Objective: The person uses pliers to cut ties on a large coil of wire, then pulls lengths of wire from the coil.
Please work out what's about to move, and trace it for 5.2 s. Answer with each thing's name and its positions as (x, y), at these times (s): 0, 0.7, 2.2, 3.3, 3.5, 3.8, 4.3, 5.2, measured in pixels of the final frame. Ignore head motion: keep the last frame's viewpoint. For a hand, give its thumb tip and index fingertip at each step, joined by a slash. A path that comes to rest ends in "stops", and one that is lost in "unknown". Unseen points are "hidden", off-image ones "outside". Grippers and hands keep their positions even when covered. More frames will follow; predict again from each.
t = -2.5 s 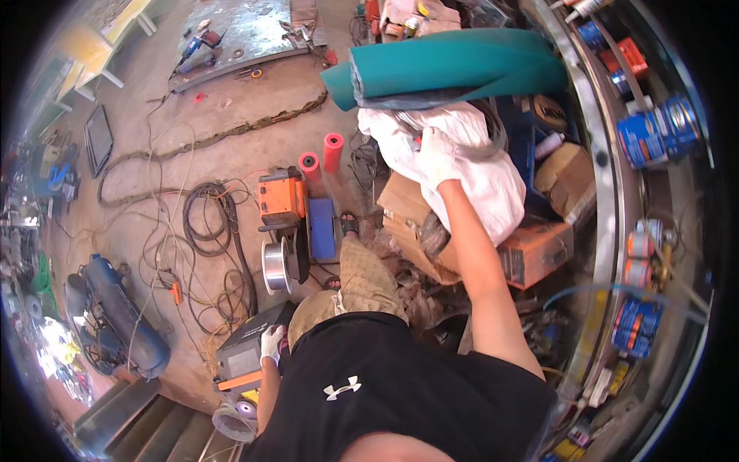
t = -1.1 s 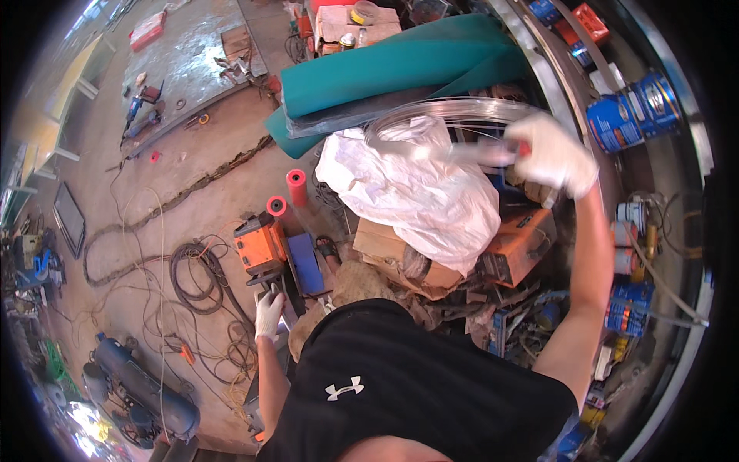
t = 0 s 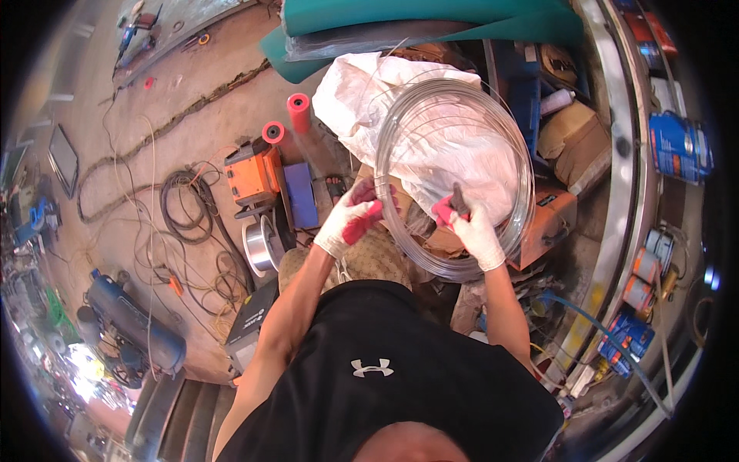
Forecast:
large coil of silver wire: (455, 179) (487, 176) (664, 295) (502, 183) (466, 165) (445, 162) (456, 169) (444, 162)
red-handled pliers: (458, 202) (502, 65) hidden (627, 199) (562, 159) (541, 166) (548, 178) (534, 179)
long strand of silver wire: hidden hidden hidden (211, 244) (216, 255) (222, 234) (528, 60) (512, 52)
left hand: (377, 202)/(382, 179) (483, 221)/(494, 183) (694, 266)/(705, 226) (177, 240)/(178, 239) (193, 231)/(190, 226) (210, 209)/(206, 203) (531, 111)/(542, 105) (530, 131)/(533, 132)
right hand: (448, 213)/(439, 206) (490, 96)/(482, 80) unknown

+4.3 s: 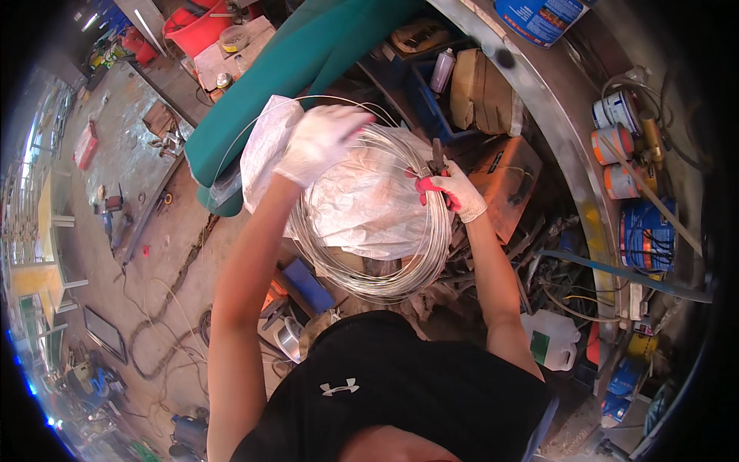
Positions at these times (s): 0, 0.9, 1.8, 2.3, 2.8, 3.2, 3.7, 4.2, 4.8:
red-handled pliers: (439, 162) (442, 166) (432, 187) (407, 157) (401, 146) (394, 147) (380, 153) (377, 149) (370, 155)
long strand of silver wire: (323, 98) (327, 93) (279, 88) (259, 115) (254, 128) (248, 164) (309, 130) (309, 127) (285, 133)
left hand: (361, 132)/(367, 118) (395, 136)/(401, 133) (227, 112)/(234, 91) (215, 142)/(223, 118) (209, 159)/(220, 131) (204, 204)/(215, 175) (373, 164)/(354, 156) (390, 171)/(375, 165) (386, 170)/(368, 163)
right hand: (426, 178)/(416, 152) (429, 177)/(425, 168) (428, 194)/(432, 203) (400, 165)/(391, 178) (394, 155)/(383, 160) (381, 153)/(377, 156) (366, 150)/(364, 161) (364, 149)/(359, 160) (356, 161)/(352, 168)

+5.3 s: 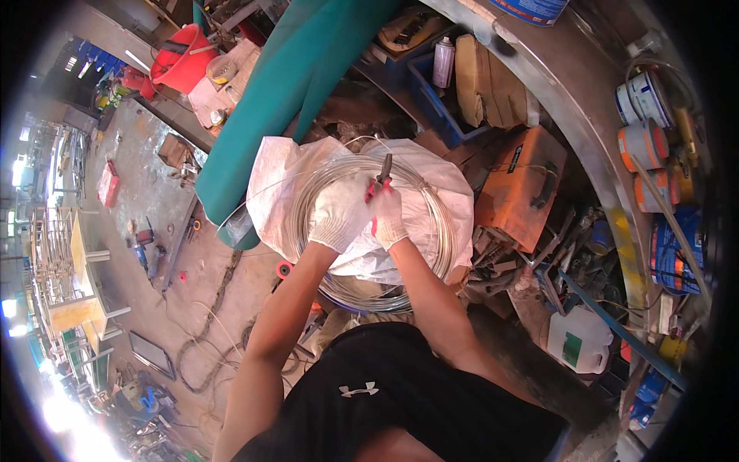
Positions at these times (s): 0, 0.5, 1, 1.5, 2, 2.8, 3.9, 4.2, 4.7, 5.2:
red-handled pliers: (383, 176) (390, 183) (396, 187) (395, 196) (392, 203) (435, 211) (431, 200) (416, 251) (401, 309) (370, 210)
long strand of silver wire: (277, 185) (293, 207) (288, 220) (299, 219) (237, 224) hidden (198, 210) (193, 211) (250, 224) (289, 296)
left hand: (385, 193)/(362, 186) (373, 186)/(371, 182) (373, 198)/(372, 192) (373, 204)/(374, 197) (310, 201)/(309, 196) (100, 372)/(92, 364) (242, 326)/(245, 321) (224, 284)/(225, 275) (273, 239)/(259, 226) (277, 269)/(276, 260)
right hand: (370, 182)/(369, 190) (387, 198)/(387, 208) (396, 196)/(405, 210) (392, 215)/(399, 224) (387, 221)/(389, 229) (420, 222)/(428, 204) (426, 221)/(438, 209) (407, 269)/(416, 265) (390, 325)/(394, 321) (368, 227)/(373, 230)

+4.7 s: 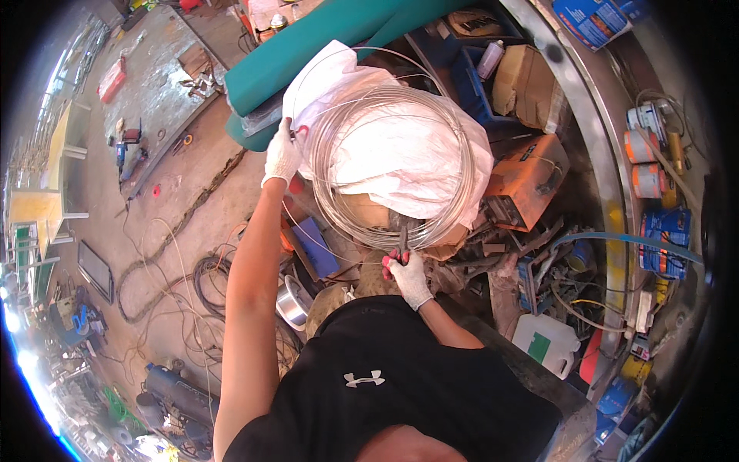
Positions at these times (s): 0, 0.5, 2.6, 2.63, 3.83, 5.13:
red-handled pliers: (403, 245) (408, 135) (402, 126) (403, 127) (403, 116) (400, 98)
long strand of silver wire: (285, 110) (298, 192) (335, 149) (334, 153) (313, 137) (325, 96)
left hand: (303, 131)/(292, 117) (299, 159)/(298, 152) (413, 131)/(410, 134) (413, 131)/(409, 134) (401, 105)/(399, 101) (410, 121)/(388, 89)
right hand: (388, 260)/(392, 257) (402, 149)/(404, 155) (392, 138)/(398, 147) (391, 139)/(397, 147) (386, 118)/(384, 120) (381, 92)/(375, 97)

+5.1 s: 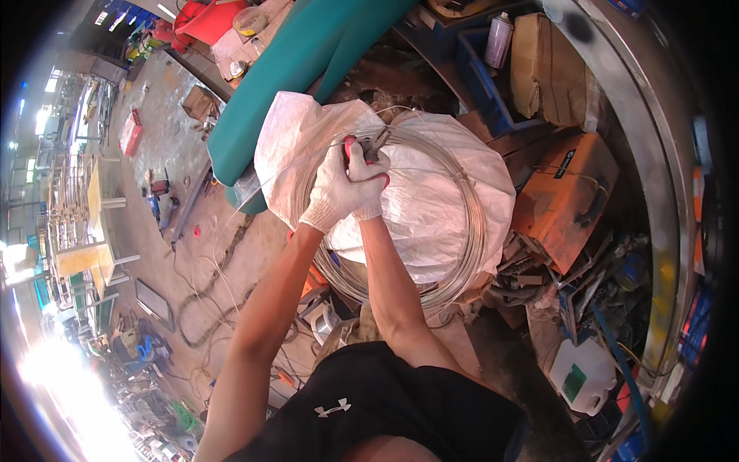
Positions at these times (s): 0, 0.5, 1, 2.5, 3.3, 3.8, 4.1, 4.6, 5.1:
red-handled pliers: (374, 147) (375, 143) (377, 176) (387, 296) (429, 408) (460, 321) (485, 186) hidden hidden
long strand of silver wire: (283, 171) (276, 159) (287, 216) (263, 377) (318, 334) (198, 310) (205, 344) (234, 321) (187, 388)
left hand: (385, 182)/(355, 140) (377, 166)/(355, 156) (347, 180)/(356, 169) (167, 357)/(163, 350) (204, 231)/(210, 217) (168, 235)/(180, 213) (170, 267)/(175, 253) (217, 276)/(223, 267) (203, 357)/(216, 348)
right hand: (350, 143)/(346, 150) (340, 150)/(344, 157) (365, 188)/(364, 199) (391, 298)/(399, 287) (428, 419)/(444, 418) (455, 328)/(462, 315) (488, 195)/(495, 185) (545, 253)/(559, 240) (560, 351)/(570, 343)

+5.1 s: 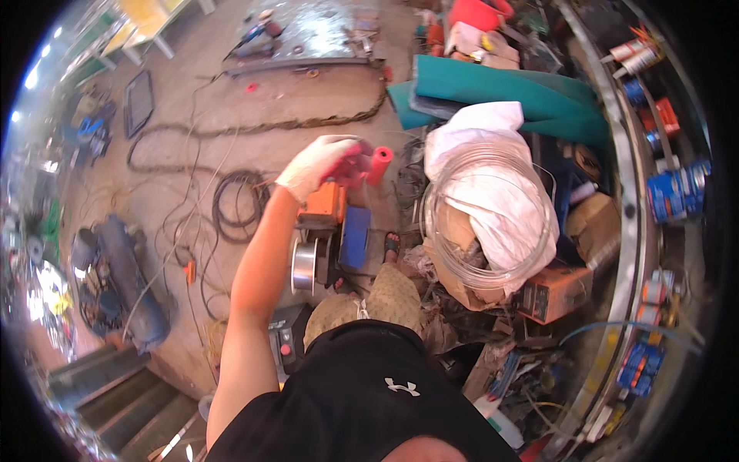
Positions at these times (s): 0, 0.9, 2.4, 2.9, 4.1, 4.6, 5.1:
red-handled pliers: hidden (325, 15) (544, 263) (542, 258) (489, 278) (500, 268) (497, 272)
long strand of silver wire: (237, 144) (166, 103) hidden hidden hidden hidden hidden
left hand: (354, 139)/(366, 150) (108, 143)/(118, 141) (521, 198)/(522, 200) (532, 208)/(531, 208) (530, 208)/(528, 208) (528, 199)/(529, 199) (531, 202)/(530, 200)
right hand: (492, 396)/(500, 395) (334, 29)/(333, 17) (535, 264)/(536, 262) (533, 260)/(536, 258) (485, 273)/(491, 279) (493, 269)/(502, 275) (492, 272)/(498, 270)

